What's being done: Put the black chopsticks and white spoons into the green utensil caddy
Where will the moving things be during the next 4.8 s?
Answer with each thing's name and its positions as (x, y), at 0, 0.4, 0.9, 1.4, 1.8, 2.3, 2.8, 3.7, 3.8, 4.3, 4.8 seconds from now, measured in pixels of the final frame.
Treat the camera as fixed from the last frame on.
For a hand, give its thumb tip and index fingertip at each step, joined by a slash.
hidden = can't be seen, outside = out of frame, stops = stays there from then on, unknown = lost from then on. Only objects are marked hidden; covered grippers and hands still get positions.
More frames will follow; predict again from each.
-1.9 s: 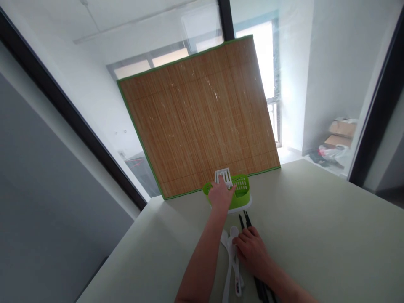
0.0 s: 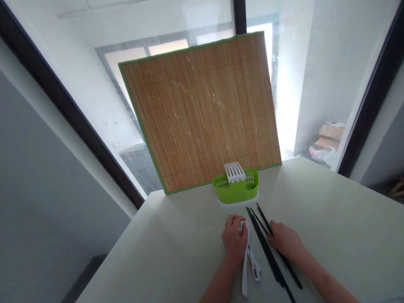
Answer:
pair of black chopsticks: (279, 247) (272, 196) (269, 206) (270, 209) (265, 204) (210, 155) (224, 173) stops
left hand: (242, 225)/(246, 220) (246, 226)/(250, 222) (250, 218)/(251, 211) (270, 206)/(273, 204) (267, 206)/(268, 203) (209, 153)/(208, 152) (224, 172)/(222, 172) (222, 176)/(223, 174) (222, 177)/(223, 174) (223, 177)/(222, 173) (216, 209)/(214, 200)
right hand: (274, 234)/(273, 233) (272, 205)/(271, 199) (271, 214)/(267, 210) (264, 216)/(264, 225) (262, 220)/(261, 225) (260, 221)/(257, 218) (261, 221)/(257, 219) (261, 222)/(257, 222) (261, 223)/(257, 223) (262, 224)/(258, 223) (266, 237)/(269, 234)

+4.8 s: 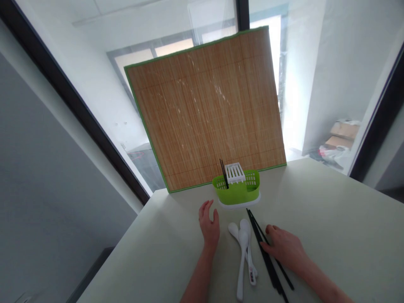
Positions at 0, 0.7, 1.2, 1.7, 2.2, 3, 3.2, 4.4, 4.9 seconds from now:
pair of black chopsticks: (270, 248) (270, 244) (269, 243) (273, 236) (263, 213) (274, 223) (278, 231) (247, 222) (210, 162)
left hand: (214, 211)/(213, 201) (220, 219)/(220, 208) (221, 220)/(221, 210) (222, 218)/(223, 211) (228, 221)/(231, 215) (269, 230)/(269, 217) (283, 239)/(281, 226) (247, 223)/(250, 219) (211, 162)/(210, 160)
right hand: (265, 241)/(269, 238) (270, 240)/(267, 240) (271, 237)/(267, 239) (270, 228)/(270, 231) (268, 226)/(266, 229) (269, 231)/(265, 235) (271, 235)/(266, 235) (254, 249)/(249, 244) (254, 246)/(251, 246)

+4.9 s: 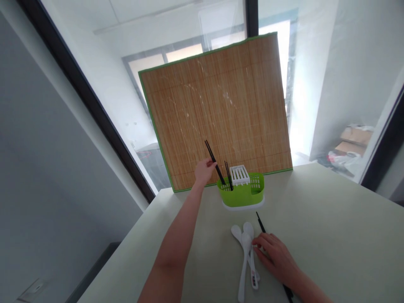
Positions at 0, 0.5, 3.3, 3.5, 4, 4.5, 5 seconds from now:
pair of black chopsticks: (215, 163) (226, 177) stops
pair of black chopsticks: (276, 261) (276, 261) (276, 261) (276, 261) (276, 261) (275, 238) (261, 222)
left hand: (216, 163)/(215, 162) (229, 181)/(227, 179) unknown

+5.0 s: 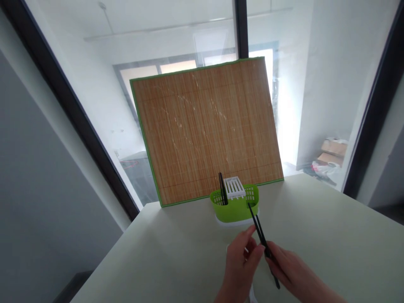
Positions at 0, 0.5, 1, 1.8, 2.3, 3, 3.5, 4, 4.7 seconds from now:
pair of black chopsticks: (264, 244) (271, 255) (207, 172) (219, 189) stops
white plastic spoon: (244, 277) (244, 277) (244, 277) (244, 277) (244, 277) (238, 272) (222, 256) (208, 190) (216, 195)
white plastic spoon: (249, 268) (249, 268) (249, 268) (249, 268) (249, 268) (249, 268) (253, 263) (263, 268) (263, 268)
left hand: (260, 246)/(257, 230) (276, 264)/(278, 259) (210, 173)/(208, 169) (220, 188)/(217, 188) (214, 220)/(214, 218) (229, 286)/(232, 282) (217, 270)/(220, 278) (210, 191)/(210, 196) (218, 197)/(214, 202)
right hand: (270, 259)/(262, 253) (267, 272)/(259, 272) (273, 254)/(267, 248) (270, 254)/(264, 255) (268, 254)/(263, 255) (249, 275)/(256, 277) (261, 278)/(260, 279) (266, 258)/(271, 265) (265, 249)/(266, 254)

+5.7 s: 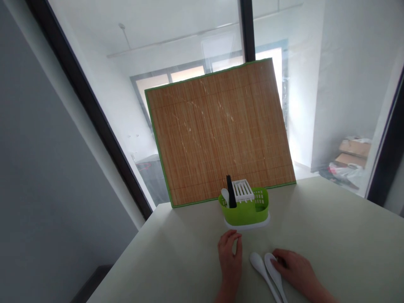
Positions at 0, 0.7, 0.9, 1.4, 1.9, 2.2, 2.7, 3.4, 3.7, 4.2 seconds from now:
white plastic spoon: (276, 276) (256, 255) (247, 260) (223, 224) (222, 192) (224, 198) stops
white plastic spoon: (266, 278) (266, 278) (266, 278) (266, 278) (265, 273) (265, 273) (266, 275) (265, 262) (265, 261) (252, 239)
left hand: (238, 241)/(241, 238) (236, 243)/(233, 232) (241, 246)/(239, 236) (217, 217)/(218, 214) (216, 185)/(214, 184) (222, 195)/(219, 195) (220, 201)/(216, 200) (239, 249)/(240, 246) (253, 246)/(252, 238) (243, 226)/(244, 222)
right hand: (275, 259)/(277, 265) (258, 234)/(254, 233) (248, 241)/(244, 239) (259, 259)/(256, 252) (263, 278)/(256, 255) (264, 274)/(255, 254) (263, 273)/(258, 255) (259, 253)/(263, 265) (260, 252)/(262, 265) (261, 250)/(254, 248)

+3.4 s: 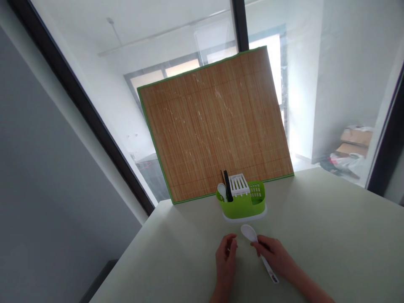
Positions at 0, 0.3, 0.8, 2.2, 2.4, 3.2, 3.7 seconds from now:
white plastic spoon: (260, 252) (259, 250) (247, 231) (223, 192) stops
left hand: (235, 241)/(236, 237) (247, 237)/(247, 229) (238, 219)/(239, 215) (219, 189)/(217, 184) (219, 189)/(219, 181) (245, 251)/(246, 259) (248, 257)/(248, 260)
right hand: (254, 243)/(258, 255) (255, 243)/(257, 254) (255, 241)/(250, 239) (254, 244)/(252, 248) (255, 245)/(251, 248) (254, 247)/(252, 251) (242, 203)/(247, 187)

